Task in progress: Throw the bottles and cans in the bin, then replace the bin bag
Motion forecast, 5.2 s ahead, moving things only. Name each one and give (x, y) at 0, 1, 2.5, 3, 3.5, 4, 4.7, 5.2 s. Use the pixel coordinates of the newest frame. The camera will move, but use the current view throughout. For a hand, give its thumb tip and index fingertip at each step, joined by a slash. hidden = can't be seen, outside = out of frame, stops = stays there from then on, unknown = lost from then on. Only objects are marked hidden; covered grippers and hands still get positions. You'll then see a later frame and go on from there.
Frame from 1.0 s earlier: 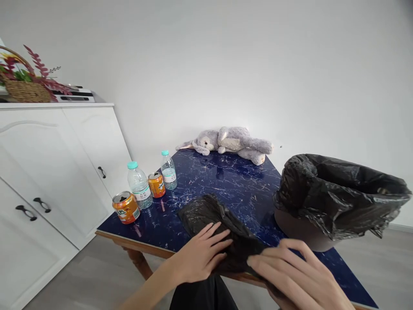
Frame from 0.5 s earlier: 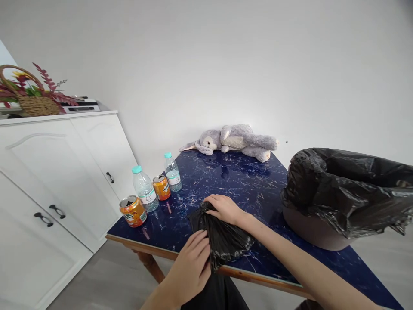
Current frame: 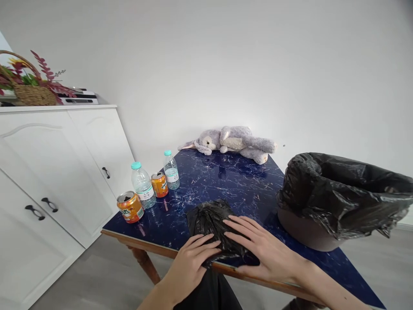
folded black bin bag: (214, 227) (221, 224) (256, 185) (267, 184) stops
left hand: (206, 260)/(224, 248) (206, 247)/(217, 226) (186, 210)/(190, 208) (190, 215)/(193, 208) (203, 202)/(201, 191) (205, 193)/(203, 185) stops
right hand: (239, 266)/(225, 235) (199, 252)/(202, 225) (234, 195)/(240, 189) (243, 192)/(246, 185) (227, 196)/(228, 189) unknown

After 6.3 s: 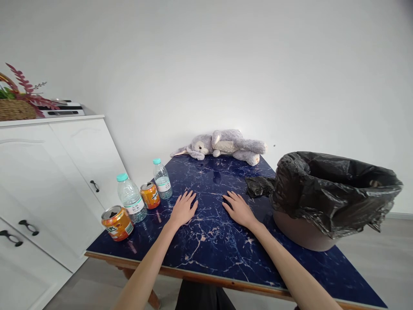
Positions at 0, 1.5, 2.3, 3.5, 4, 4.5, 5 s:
mauve plastic bin: (313, 224) (313, 224) (279, 215) (226, 209) stops
black bin liner bag: (335, 192) (335, 192) (287, 192) (226, 190) stops
clear bottle with teal cap: (162, 180) (162, 180) (162, 180) (162, 186) (179, 152) (218, 167) hidden
left hand: (198, 201)/(197, 194) (196, 203)/(197, 195) (196, 206)/(197, 199) (166, 171)/(160, 158) (176, 145)/(178, 135) (225, 162)/(232, 155) (178, 155)/(181, 153)
right hand: (223, 203)/(223, 196) (312, 261)/(307, 271) (299, 219)/(280, 211) (248, 204)/(248, 213) stops

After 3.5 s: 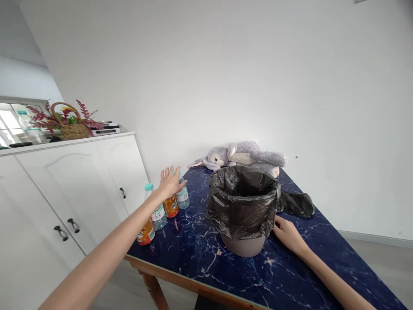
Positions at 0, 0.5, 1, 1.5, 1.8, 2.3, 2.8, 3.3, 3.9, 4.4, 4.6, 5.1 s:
clear bottle with teal cap: (182, 194) (199, 164) (235, 179) hidden hidden hidden hidden hidden hidden hidden hidden hidden
clear bottle with teal cap: (157, 212) (157, 212) (157, 212) (157, 212) (155, 207) (147, 170) (243, 176) (245, 194) stops
orange soda can: (170, 207) (170, 207) (170, 207) (170, 207) (170, 207) (170, 207) (170, 207) (170, 207) (189, 162) (238, 186) stops
orange soda can: (146, 233) (146, 233) (146, 233) (146, 233) (146, 233) (146, 233) (146, 233) (146, 233) (146, 233) (146, 233) (146, 233) (149, 205)
left hand: (186, 180)/(181, 169) (197, 159)/(199, 150) (240, 175)/(247, 170) (198, 168)/(201, 165) (159, 185)/(153, 180) (152, 165)/(152, 155) (250, 168)/(254, 156) (192, 161)/(193, 160) (189, 170)/(182, 154) (219, 184)/(225, 177) (175, 197)/(172, 186) (151, 203)/(142, 190)

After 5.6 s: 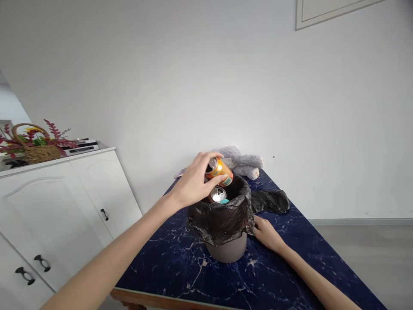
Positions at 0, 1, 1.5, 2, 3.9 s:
black bin liner bag: (221, 214) (221, 214) (217, 212) (212, 201) (214, 171)
orange soda can: (219, 171) (222, 195) (222, 195) (222, 195) hidden
left hand: (224, 177)/(223, 159) (173, 203)/(177, 199) (184, 190)/(189, 198) (181, 177)/(180, 172) (184, 152)/(191, 151)
right hand: (249, 223)/(248, 229) (247, 223)/(250, 229) (248, 180)/(249, 185) (243, 159)/(246, 156) (243, 143)/(236, 143)

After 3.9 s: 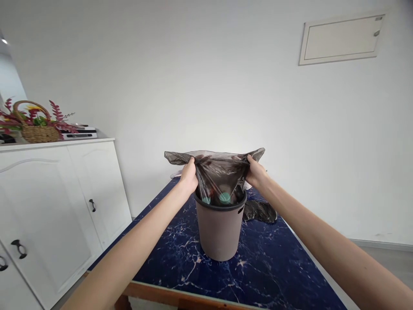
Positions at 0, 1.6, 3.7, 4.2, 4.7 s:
black bin liner bag: (221, 177) (184, 168) (192, 290) (194, 294) (201, 281)
left hand: (195, 156)/(202, 156) (136, 118)/(143, 105) (186, 263)/(149, 229) (189, 253)/(188, 262) (188, 240)/(187, 249)
right hand: (247, 156)/(241, 154) (235, 92)/(226, 92) (176, 220)/(166, 240) (176, 241)/(176, 249) (202, 246)/(203, 243)

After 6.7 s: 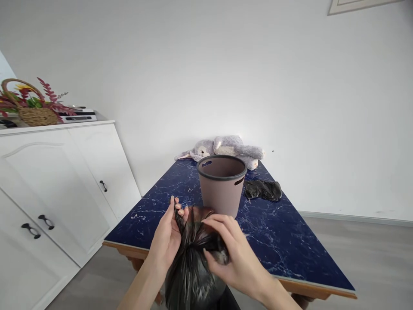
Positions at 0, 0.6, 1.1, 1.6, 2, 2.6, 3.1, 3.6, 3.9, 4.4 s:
folded black bin bag: (263, 190) (263, 190) (263, 190) (263, 190) (263, 190) (263, 190) (263, 190) (263, 190) (246, 189) (243, 192)
mauve plastic bin: (221, 186) (221, 186) (221, 186) (221, 186) (221, 186) (220, 190) (205, 187) stops
black bin liner bag: (196, 261) (201, 261) (289, 236) (279, 211) (285, 214) stops
left hand: (174, 202)/(178, 201) (164, 208)/(172, 208) (170, 220)/(168, 219) (171, 223)/(170, 221) (209, 204)/(209, 192) (228, 185)/(223, 179) (208, 185)/(205, 172) (181, 218)/(181, 218) (183, 222)/(185, 225) (183, 223)/(185, 226)
right hand: (211, 251)/(203, 224) (218, 244)/(208, 244) (295, 204)/(295, 203) (282, 210)/(282, 199) (259, 243)/(256, 244) (261, 243)/(257, 244) (261, 244)/(258, 246) (238, 209)/(236, 206) (241, 202)/(245, 196) (236, 206)/(238, 203)

